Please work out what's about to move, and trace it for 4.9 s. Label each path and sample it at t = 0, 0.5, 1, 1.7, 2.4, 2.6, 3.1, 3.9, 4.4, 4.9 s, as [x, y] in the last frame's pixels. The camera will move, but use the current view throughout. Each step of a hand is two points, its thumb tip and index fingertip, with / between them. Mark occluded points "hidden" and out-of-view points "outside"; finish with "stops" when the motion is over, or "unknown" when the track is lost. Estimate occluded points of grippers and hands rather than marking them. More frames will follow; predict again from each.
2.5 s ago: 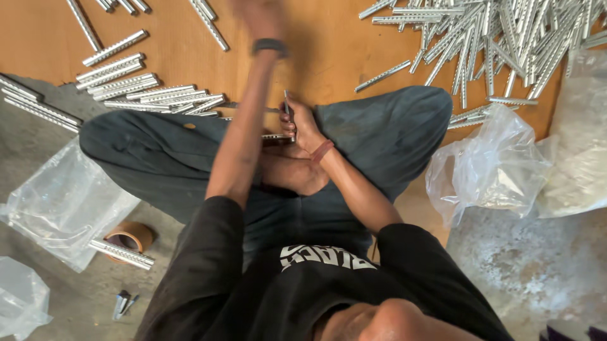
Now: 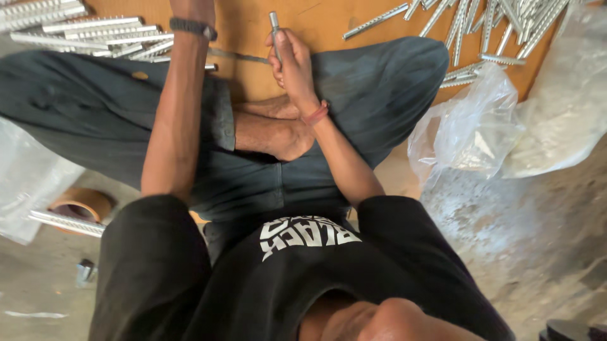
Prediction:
short grey metal hand tool: [277, 40] [257, 53] [256, 65] [266, 69] [262, 57] [262, 55] [245, 48] [247, 64] [248, 66] [256, 56]
right hand: [282, 34]/[271, 47] [252, 50]/[252, 56] [253, 48]/[248, 67] [267, 44]/[263, 63] [267, 38]/[255, 53] [267, 37]/[255, 52] [240, 53]/[243, 55] [240, 49]/[240, 64] [247, 54]/[242, 72] [254, 40]/[246, 55]

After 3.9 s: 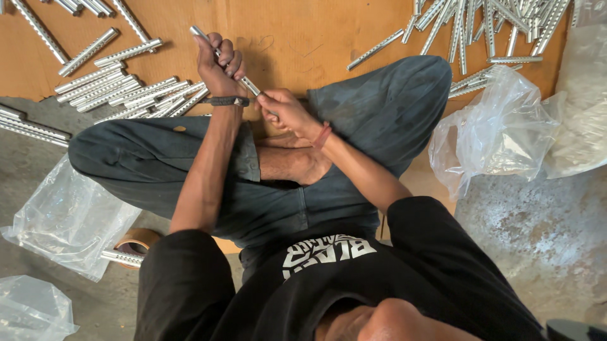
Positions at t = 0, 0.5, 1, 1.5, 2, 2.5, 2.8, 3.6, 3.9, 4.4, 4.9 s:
short grey metal hand tool: [267, 107] [269, 108] [274, 99] [275, 98] [278, 97] [265, 92] [262, 92] [272, 105] [268, 88] [272, 100] [266, 89]
perforated silver metal tube: [226, 61] [217, 42] hidden hidden hidden hidden hidden hidden hidden hidden hidden
perforated silver metal tube: hidden hidden hidden [196, 50] [200, 14] [198, 42] [210, 50] [195, 47] outside hidden hidden
perforated silver metal tube: hidden hidden hidden hidden hidden hidden [193, 107] [193, 107] [193, 107] [196, 96] [194, 30]
left hand: [190, 37]/[214, 46] [197, 12]/[210, 16] outside/[193, 1] [210, 49]/[200, 44] [217, 37]/[216, 23] [188, 32]/[189, 22] [189, 37]/[203, 38] [185, 35]/[201, 45] outside [204, 85]/[194, 81] [178, 18]/[193, 20]
right hand: [260, 96]/[261, 108] [267, 98]/[264, 114] [271, 86]/[266, 100] [273, 84]/[268, 98] [274, 84]/[271, 98] [262, 95]/[264, 106] [260, 98]/[260, 102] [273, 97]/[273, 111] [272, 91]/[272, 105] [270, 86]/[266, 99] [269, 87]/[265, 101]

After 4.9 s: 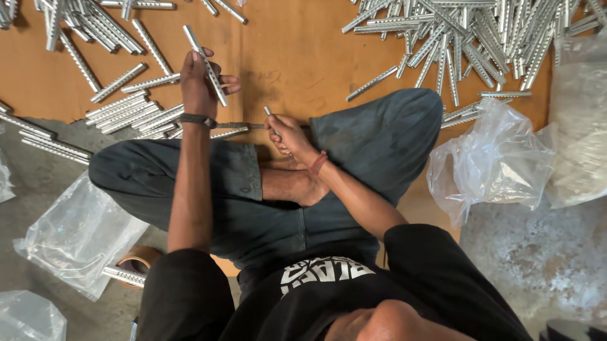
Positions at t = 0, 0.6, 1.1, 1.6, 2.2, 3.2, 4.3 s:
short grey metal hand tool: [270, 117] [271, 119] [273, 133] [275, 127] [278, 126] [272, 124] hidden
perforated silver metal tube: [206, 65] [237, 80] [231, 75] hidden hidden hidden hidden
perforated silver metal tube: hidden hidden hidden hidden hidden [232, 93] [335, 32]
left hand: [196, 56]/[209, 59] [225, 74]/[235, 76] [225, 66]/[234, 68] [293, 22]/[286, 12] [187, 94]/[186, 89] [198, 70]/[207, 61] [322, 27]/[324, 22]
right hand: [272, 116]/[269, 129] [268, 121]/[276, 126] [277, 125]/[275, 140] [278, 119]/[273, 130] [278, 114]/[273, 126] [264, 125]/[275, 133] [271, 119]/[273, 134]

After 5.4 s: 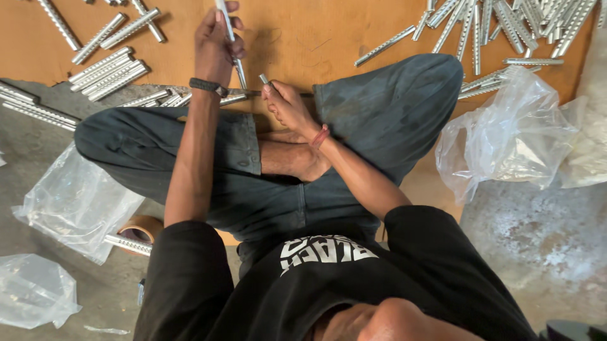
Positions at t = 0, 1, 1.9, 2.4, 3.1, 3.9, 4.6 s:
short grey metal hand tool: [269, 86] [289, 78] [285, 94] [300, 90] [285, 72] [292, 92] [280, 86]
perforated silver metal tube: [230, 38] [246, 59] [262, 32] hidden hidden hidden hidden
perforated silver metal tube: [226, 100] [226, 100] [226, 100] [226, 100] [252, 57] [245, 80] [235, 60]
left hand: [217, 15]/[232, 12] [274, 71]/[274, 67] [306, 45]/[295, 42] [265, 68]/[269, 45] [257, 39]/[265, 51] [271, 88]/[268, 86] [258, 64]/[240, 68]
right hand: [267, 86]/[268, 100] [286, 79]/[291, 71] [287, 84]/[282, 97] [301, 76]/[296, 90] [289, 74]/[281, 79] [285, 95]/[288, 89] [278, 87]/[286, 89]

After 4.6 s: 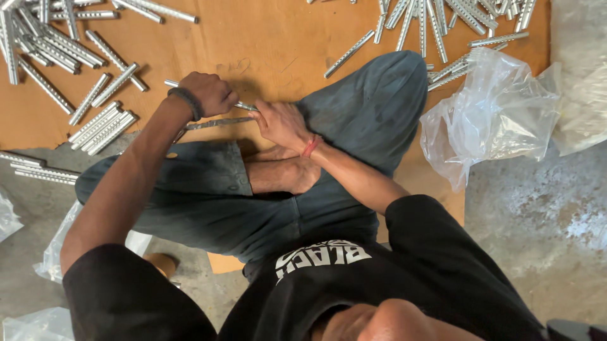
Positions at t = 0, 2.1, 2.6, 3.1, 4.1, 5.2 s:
short grey metal hand tool: [254, 110] [260, 106] [260, 104] [262, 100] [240, 104] hidden
perforated silver metal tube: hidden hidden hidden [179, 24] [165, 70] [306, 37]
right hand: [253, 111]/[261, 112] [262, 107]/[259, 117] [261, 105]/[258, 115] [266, 102]/[261, 104] [243, 109]/[243, 114] [267, 99]/[267, 111]

